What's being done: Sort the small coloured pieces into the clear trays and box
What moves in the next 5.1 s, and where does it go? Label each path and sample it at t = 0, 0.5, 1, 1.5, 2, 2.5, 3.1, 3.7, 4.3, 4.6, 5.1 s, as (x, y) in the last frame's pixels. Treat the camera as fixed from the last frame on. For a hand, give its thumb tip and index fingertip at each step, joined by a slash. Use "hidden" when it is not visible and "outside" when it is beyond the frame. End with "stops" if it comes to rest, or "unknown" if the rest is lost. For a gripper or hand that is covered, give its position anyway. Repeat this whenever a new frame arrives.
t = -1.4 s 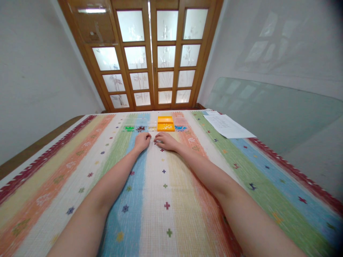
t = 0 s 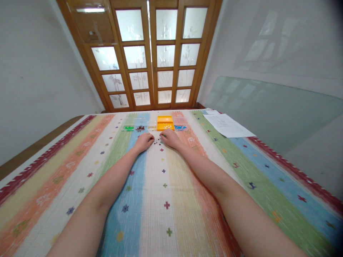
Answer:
small white bead: hidden hidden hidden hidden hidden hidden (152, 139) (166, 125) (167, 126) hidden hidden
small dark red bead: hidden hidden hidden hidden hidden hidden hidden (153, 139) (155, 142) (151, 137) (139, 129)
left hand: (153, 140)/(154, 141) (153, 138)/(154, 138) (148, 137)/(151, 138) (150, 138)/(151, 139) (152, 141)/(152, 141) (148, 136)/(148, 137) (148, 137)/(149, 138) (153, 141)/(154, 141) (155, 144)/(155, 144) (151, 137)/(150, 137) (140, 130)/(140, 128)
right hand: (161, 136)/(160, 137) (160, 137)/(159, 138) (157, 140)/(157, 141) (156, 138)/(157, 139) (169, 126)/(168, 124) (156, 140)/(154, 139) (155, 140)/(152, 141) (167, 126)/(165, 127) (169, 127)/(167, 127) (167, 129)/(165, 129) (163, 132)/(162, 133)

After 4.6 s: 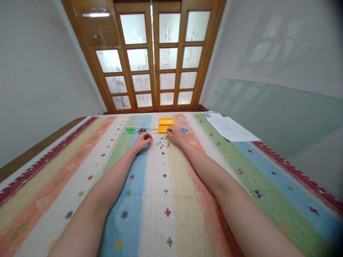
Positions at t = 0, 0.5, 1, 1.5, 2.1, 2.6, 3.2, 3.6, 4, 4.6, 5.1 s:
small dark red bead: (152, 139) (141, 131) hidden hidden hidden hidden hidden hidden hidden hidden hidden
small green bead: hidden hidden hidden hidden (160, 141) (157, 140) (144, 132) (131, 130) hidden hidden hidden
left hand: (152, 140)/(152, 139) (141, 132)/(141, 131) (147, 138)/(150, 136) (150, 140)/(153, 140) (157, 144)/(162, 141) (154, 142)/(159, 141) (142, 135)/(147, 130) (133, 131)/(132, 125) (155, 140)/(157, 136) (165, 142)/(164, 138) (159, 141)/(162, 140)
right hand: (169, 131)/(167, 132) (165, 134)/(163, 136) (170, 133)/(168, 134) (165, 138)/(163, 139) (164, 137)/(160, 136) (164, 136)/(162, 136) (165, 137)/(162, 138) (163, 138)/(162, 140) (166, 136)/(163, 136) (168, 138)/(166, 138) (166, 141)/(167, 140)

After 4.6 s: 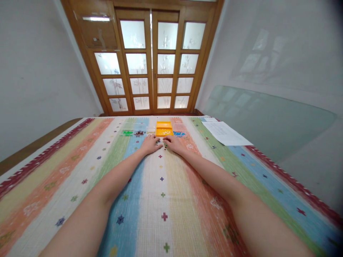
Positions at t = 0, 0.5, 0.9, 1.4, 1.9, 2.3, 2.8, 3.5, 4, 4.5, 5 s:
small white bead: hidden hidden hidden hidden hidden (152, 144) (171, 130) (167, 132) hidden hidden hidden
small dark red bead: hidden hidden hidden hidden hidden hidden (151, 143) (149, 138) (141, 133) hidden hidden
left hand: (162, 145)/(161, 141) (156, 144)/(159, 143) (150, 141)/(152, 140) (146, 140)/(148, 140) (146, 140)/(148, 140) (147, 140)/(149, 141) (150, 144)/(153, 145) (148, 142)/(150, 141) (140, 134)/(142, 133) (147, 140)/(148, 140) (151, 145)/(151, 145)
right hand: (166, 141)/(163, 141) (163, 144)/(164, 143) (159, 141)/(159, 142) (153, 148)/(150, 145) (151, 150)/(148, 148) (154, 146)/(153, 146) (171, 132)/(169, 131) (170, 134)/(166, 133) (167, 137)/(164, 136) stops

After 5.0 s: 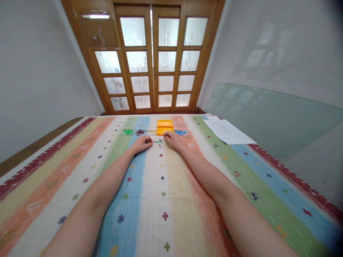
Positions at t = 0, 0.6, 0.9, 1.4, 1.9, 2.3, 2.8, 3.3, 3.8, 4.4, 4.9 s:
small dark red bead: (152, 143) (143, 132) hidden hidden hidden hidden hidden hidden hidden hidden hidden
small green bead: hidden hidden (155, 141) (156, 141) (156, 141) (157, 141) (159, 142) (156, 143) (154, 142) (137, 131) (129, 131)
left hand: (152, 144)/(152, 144) (143, 133)/(144, 132) (143, 133)/(143, 129) (156, 144)/(160, 144) (154, 144)/(160, 142) (154, 143)/(159, 143) (158, 145)/(162, 145) (156, 145)/(157, 146) (154, 144)/(154, 144) (138, 130)/(138, 132) (130, 130)/(129, 127)

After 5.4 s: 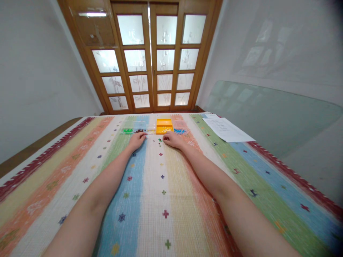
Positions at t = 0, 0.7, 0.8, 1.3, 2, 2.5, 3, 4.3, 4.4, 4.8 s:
small green bead: hidden hidden hidden (158, 142) (152, 137) (146, 133) (130, 130) hidden hidden hidden
left hand: (145, 136)/(147, 135) (155, 143)/(158, 141) (156, 144)/(160, 142) (157, 145)/(161, 145) (152, 140)/(153, 140) (147, 133)/(148, 133) (131, 129)/(131, 127) (147, 137)/(146, 138) (145, 135)/(144, 135) (133, 131)/(133, 127)

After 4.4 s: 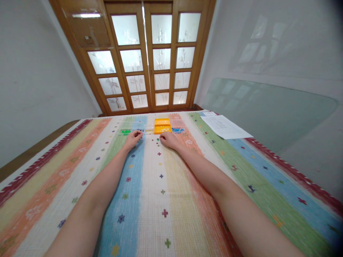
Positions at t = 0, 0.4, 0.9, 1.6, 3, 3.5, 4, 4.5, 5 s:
small green bead: hidden hidden hidden hidden (147, 137) (129, 131) (129, 131) hidden hidden
left hand: (143, 135)/(142, 135) (131, 132)/(131, 128) (134, 133)/(130, 126) (147, 139)/(150, 134) (148, 138)/(148, 138) (130, 130)/(130, 130) (132, 132)/(132, 129) (156, 145)/(160, 145) (155, 146)/(160, 146)

